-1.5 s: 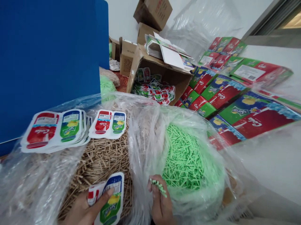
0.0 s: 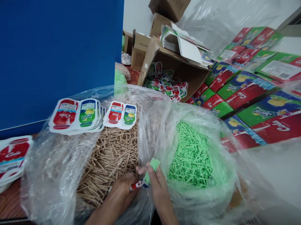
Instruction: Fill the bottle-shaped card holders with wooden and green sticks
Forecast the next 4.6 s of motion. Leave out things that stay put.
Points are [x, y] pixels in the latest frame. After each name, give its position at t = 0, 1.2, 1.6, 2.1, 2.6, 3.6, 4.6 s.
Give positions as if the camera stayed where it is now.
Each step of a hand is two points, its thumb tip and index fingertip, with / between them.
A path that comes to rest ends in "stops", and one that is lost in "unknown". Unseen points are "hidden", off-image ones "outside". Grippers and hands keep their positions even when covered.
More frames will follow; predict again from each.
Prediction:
Cola and Sprite bottle-shaped card holder: [137, 185] [104, 173] [73, 136] [77, 116] stops
Cola and Sprite bottle-shaped card holder: [122, 114] [122, 114] [122, 114] [122, 114] [122, 114] [121, 111] [100, 163]
left hand: [137, 186]/[137, 192] [93, 169]/[101, 160] [44, 128]/[56, 128] [62, 106]/[61, 102] [114, 108]/[113, 103] [114, 104]/[112, 99] [91, 161]/[87, 166]
right hand: [149, 167]/[142, 169] [107, 169]/[106, 163] [81, 128]/[79, 128] [86, 111]/[87, 102] [128, 126]/[128, 124] [139, 133]/[134, 130] [127, 175]/[121, 175]

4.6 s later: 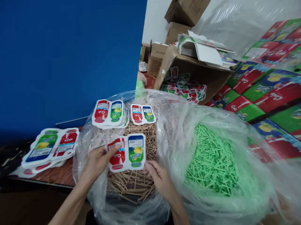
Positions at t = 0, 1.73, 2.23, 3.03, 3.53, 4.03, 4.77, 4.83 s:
Cola and Sprite bottle-shaped card holder: [126, 153] [145, 189] [149, 176] [131, 178] [129, 166] [132, 168] [133, 172] [134, 173]
bunch of wooden sticks: hidden hidden hidden [155, 162] [159, 165] [161, 167] stops
left hand: [122, 148]/[118, 152] [129, 174]/[138, 178] [138, 167]/[144, 171] [127, 167]/[127, 173] [129, 163]/[122, 165] [133, 163]/[127, 165] [133, 161]/[130, 167] [133, 162]/[129, 168]
right hand: [148, 165]/[143, 165] [143, 165]/[141, 168] [147, 155]/[144, 158] [154, 162]/[146, 158] [158, 167]/[150, 160] [160, 169]/[153, 161] stops

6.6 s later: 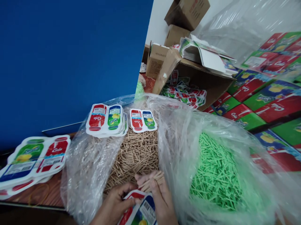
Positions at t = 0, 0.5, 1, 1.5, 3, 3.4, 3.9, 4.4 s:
Cola and Sprite bottle-shaped card holder: [140, 209] [140, 208] [139, 207] [135, 210] [158, 186] [160, 190] hidden hidden
left hand: [139, 198]/[138, 200] [141, 197]/[139, 197] [140, 196]/[137, 198] [137, 190]/[141, 203] [136, 183]/[144, 169] unknown

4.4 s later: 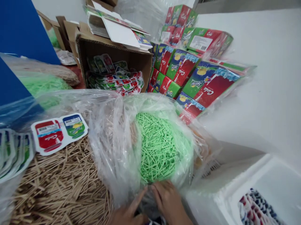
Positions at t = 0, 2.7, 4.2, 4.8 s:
Cola and Sprite bottle-shaped card holder: hidden [136, 186] [160, 198] [117, 209]
bunch of green sticks: hidden hidden [156, 165] [155, 171]
left hand: [134, 221]/[145, 218] [138, 174]/[135, 173] [154, 202]/[150, 206] unknown
right hand: [155, 187]/[153, 195] [154, 160]/[150, 162] [158, 150]/[154, 151] [150, 171]/[142, 171]

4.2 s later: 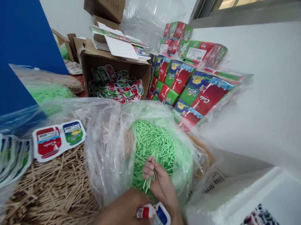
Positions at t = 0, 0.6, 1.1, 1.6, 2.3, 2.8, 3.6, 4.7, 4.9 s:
Cola and Sprite bottle-shaped card holder: [153, 213] [109, 224] outside outside outside outside outside outside outside
bunch of green sticks: [150, 176] [148, 182] outside outside outside [95, 207] [104, 206] hidden hidden
right hand: [152, 159]/[149, 161] [143, 183]/[135, 181] outside outside outside [92, 198]/[93, 198] [98, 202]/[96, 208] outside outside

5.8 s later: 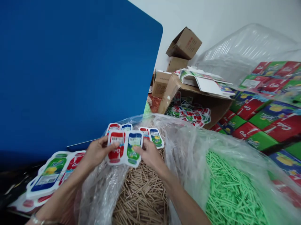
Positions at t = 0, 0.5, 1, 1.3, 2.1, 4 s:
Cola and Sprite bottle-shaped card holder: [125, 148] [119, 136] stops
Cola and Sprite bottle-shaped card holder: [151, 137] [151, 137] [151, 138] [150, 136] [154, 134] outside
left hand: [122, 142]/[118, 142] [115, 128]/[111, 120] [148, 132]/[146, 127] [147, 129]/[145, 125] [151, 128]/[149, 125] outside
right hand: [134, 147]/[133, 145] [132, 131]/[134, 127] [159, 138]/[160, 136] [161, 137]/[160, 135] [161, 132]/[162, 130] outside/[172, 220]

